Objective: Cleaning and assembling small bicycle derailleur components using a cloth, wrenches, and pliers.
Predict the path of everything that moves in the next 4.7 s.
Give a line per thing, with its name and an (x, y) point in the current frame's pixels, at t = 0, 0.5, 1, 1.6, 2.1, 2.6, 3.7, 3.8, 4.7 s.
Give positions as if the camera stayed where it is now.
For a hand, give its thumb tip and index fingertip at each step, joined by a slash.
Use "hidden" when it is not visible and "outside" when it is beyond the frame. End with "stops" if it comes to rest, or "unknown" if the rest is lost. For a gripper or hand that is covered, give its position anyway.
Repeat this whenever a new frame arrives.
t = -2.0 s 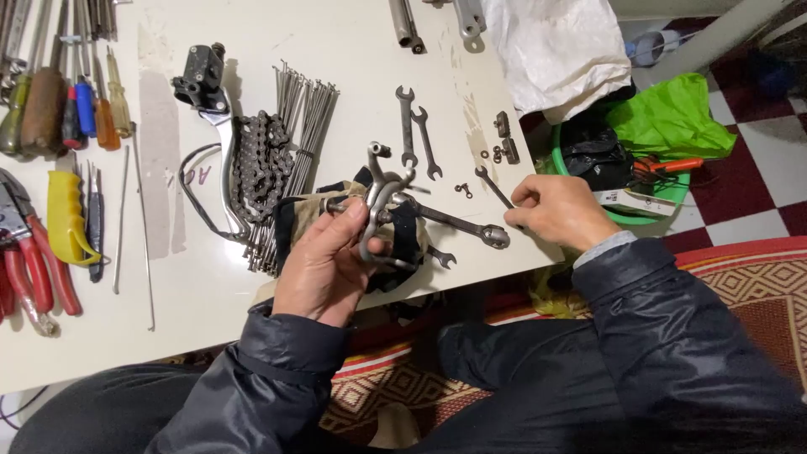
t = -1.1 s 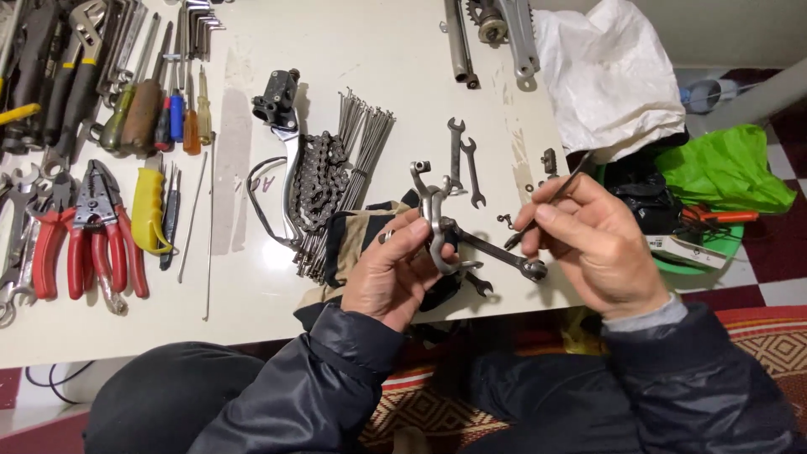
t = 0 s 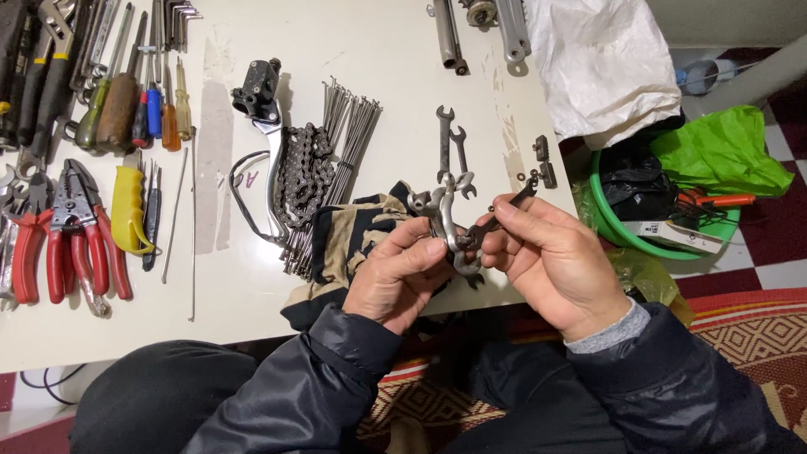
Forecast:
silver bicycle brake caliper: (448, 224) (442, 219) (411, 222) (378, 204) (388, 211) (391, 212) (413, 212) (418, 212) (421, 219)
small dark open-end wrench: (502, 212) (498, 218) (482, 266) (460, 247) (459, 268) (474, 267) (491, 243) (484, 248) (476, 275)
left hand: (433, 249)/(428, 225) (441, 261)/(440, 228) (404, 227)/(396, 214) (385, 224)/(375, 211) (390, 223)/(380, 212) (388, 218)/(384, 208) (413, 218)/(422, 208) (424, 230)/(424, 213) (444, 244)/(434, 216)
right hand: (510, 211)/(496, 208) (509, 216)/(491, 213) (495, 256)/(477, 258) (463, 256)/(464, 240) (464, 281)/(463, 257) (491, 288)/(493, 286) (481, 259)/(474, 245) (473, 265)/(466, 256) (470, 250)/(459, 236)

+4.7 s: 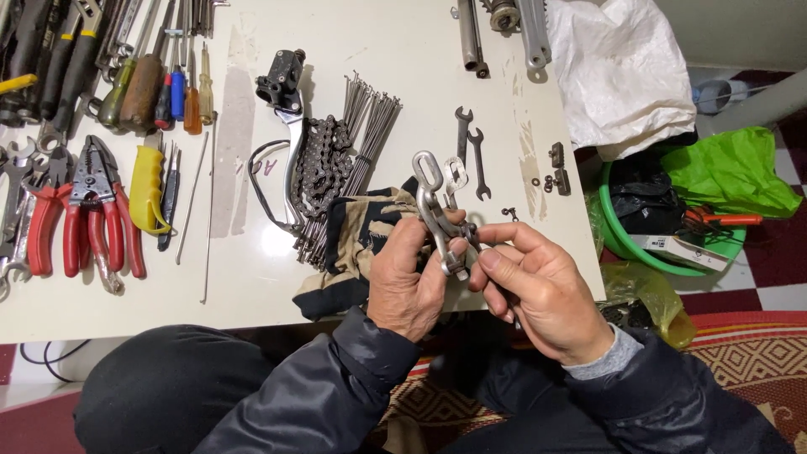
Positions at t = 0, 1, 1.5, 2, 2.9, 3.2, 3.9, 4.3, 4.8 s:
silver bicycle brake caliper: (441, 217) (451, 233) (450, 234) (449, 233) (450, 234) (453, 230) (437, 226) (429, 212) (425, 209)
small dark open-end wrench: (492, 275) (512, 250) (494, 247) (490, 244) (490, 243) (500, 242) (543, 201) (486, 216) (464, 244)
left hand: (463, 242)/(454, 214) (447, 222)/(452, 260) (452, 226)/(458, 251) (456, 229)/(455, 257) (458, 232)/(450, 266) (457, 239)/(448, 268) (438, 233)/(435, 255) (436, 230)/(435, 220) (442, 234)/(438, 213)
right hand: (488, 250)/(476, 236) (484, 263)/(486, 249) (472, 260)/(467, 240) (481, 252)/(473, 254) (474, 259)/(467, 242) (477, 261)/(472, 249) (527, 217)/(529, 208) (500, 231)/(486, 217) (473, 250)/(464, 232)

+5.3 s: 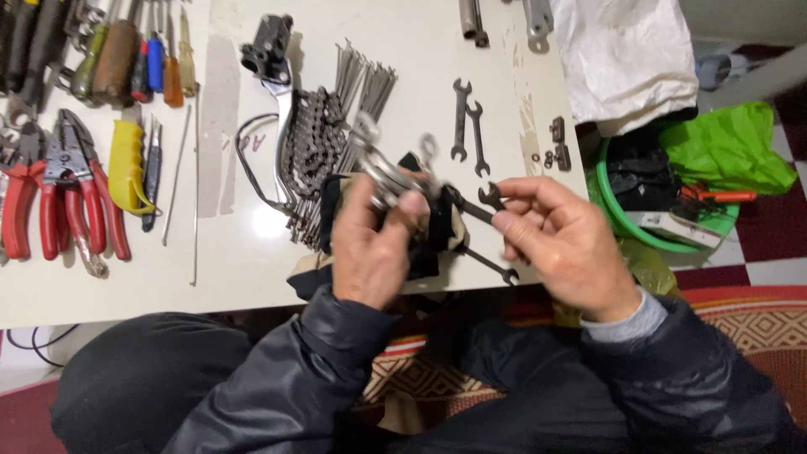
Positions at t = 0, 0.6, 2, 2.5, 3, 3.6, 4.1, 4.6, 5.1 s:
silver bicycle brake caliper: (391, 170) (373, 174) (378, 175) (368, 171) (364, 168) (389, 181) (394, 171) (381, 170) (368, 170)
small dark open-end wrench: (504, 214) (474, 249) (491, 248) (491, 248) hidden hidden hidden hidden hidden
larger dark open-end wrench: (460, 119) (460, 119) (454, 126) (444, 113) (429, 231) (444, 252) (463, 242) (525, 250) (522, 223)
left hand: (419, 194)/(415, 176) (395, 195)/(387, 178) (392, 192)/(387, 172) (379, 187)/(380, 171) (392, 198)/(385, 167) (414, 217)/(406, 170) (406, 203)/(408, 175) (379, 191)/(396, 174) (362, 184)/(380, 168)
right hand: (503, 216)/(497, 191) (470, 234)/(466, 221) (459, 159)/(469, 148) (461, 144)/(451, 125) (450, 226)/(433, 243) (462, 238)/(431, 253) (473, 242)/(439, 222) (570, 245)/(488, 198) (515, 252)/(489, 244)

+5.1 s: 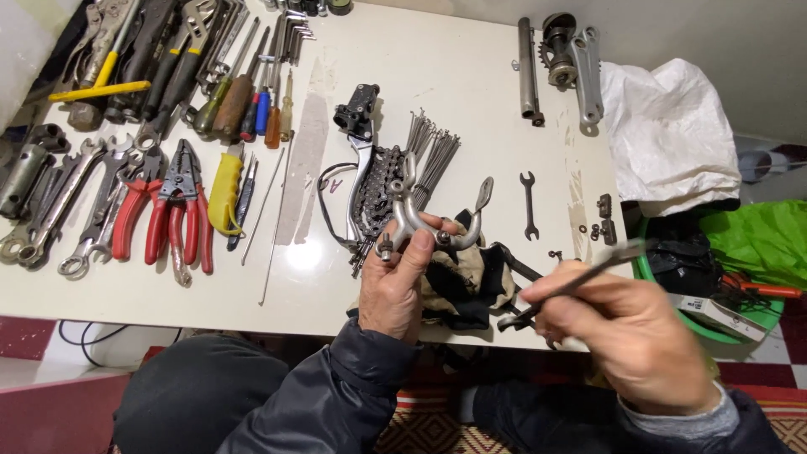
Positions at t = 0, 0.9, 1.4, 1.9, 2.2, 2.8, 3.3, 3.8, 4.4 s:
silver bicycle brake caliper: (431, 224) (453, 233) (453, 235) (463, 242) (481, 242) stops
larger dark open-end wrench: (570, 285) (485, 312) (492, 291) (540, 269) (537, 266) (530, 263) stops
left hand: (426, 236)/(440, 224) (454, 252)/(463, 238) (446, 248)/(462, 240) (453, 246)/(469, 236) (481, 268)/(487, 248) (485, 281)/(489, 251) (479, 278)/(485, 250) stops
right hand: (554, 311)/(530, 301) (486, 322)/(466, 321) (495, 305)/(479, 308) (514, 293)/(515, 278) (505, 275)/(508, 269) (505, 277)/(502, 271) (505, 288)/(496, 256) (503, 282)/(495, 261) (504, 278)/(498, 270)

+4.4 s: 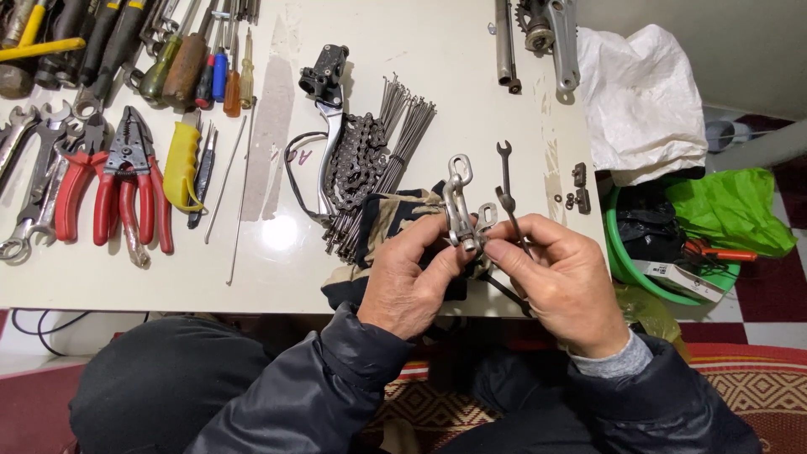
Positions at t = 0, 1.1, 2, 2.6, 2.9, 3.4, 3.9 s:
silver bicycle brake caliper: (464, 217) (466, 217) (465, 217) (462, 213) (428, 210) (455, 217) (396, 196)
larger dark open-end wrench: (518, 232) (517, 232) (512, 230) (529, 222) (551, 212) (531, 225) (528, 229)
left hand: (461, 255)/(471, 226) (460, 257)/(469, 231) (464, 255)/(469, 230) (461, 249)/(468, 222) (429, 220)/(432, 210) (450, 242)/(454, 222) (397, 212)/(396, 192)
right hand: (492, 254)/(485, 245) (496, 260)/(485, 237) (496, 246)/(492, 255) (505, 237)/(497, 236) (526, 209)/(518, 213) (508, 216)/(495, 214) (497, 229)/(494, 225)

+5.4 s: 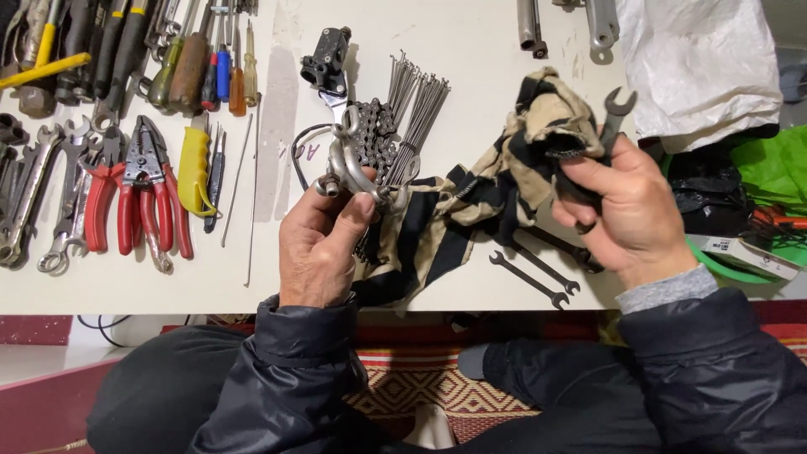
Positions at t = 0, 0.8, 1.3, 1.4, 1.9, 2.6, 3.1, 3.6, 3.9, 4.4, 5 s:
silver bicycle brake caliper: (356, 174) (384, 181) (414, 179) (426, 182) (509, 142) (527, 170) (521, 168) (525, 159) (530, 157) (520, 147) (520, 147)
larger dark open-end wrench: (605, 145) (484, 254) (667, 153) (707, 153) (766, 152) (764, 157) (762, 159) (756, 163) (742, 164) (554, 199) (525, 223)
black and beige cloth: (498, 183) (439, 236) (454, 246) (454, 246) (454, 246) (454, 246) (454, 246) (454, 246) (454, 246) (454, 246) (429, 226)
left hand: (369, 205)/(369, 177) (387, 204)/(389, 183) (407, 214)/(409, 189) (412, 213)/(415, 191) (480, 174)/(478, 158) (490, 167)/(479, 174) (489, 164)/(478, 168) (480, 159)/(483, 163) (501, 172)/(503, 146) (461, 237)/(449, 196) (413, 280)/(409, 226)
right hand: (573, 164)/(573, 145) (453, 295)/(455, 241) (625, 169)/(608, 154) (666, 162)/(648, 148) (723, 153)/(697, 143) (722, 162)/(700, 151) (718, 165)/(696, 153) (711, 168)/(689, 160) (697, 171)/(676, 163) (536, 208)/(534, 197) (492, 245)/(506, 214)

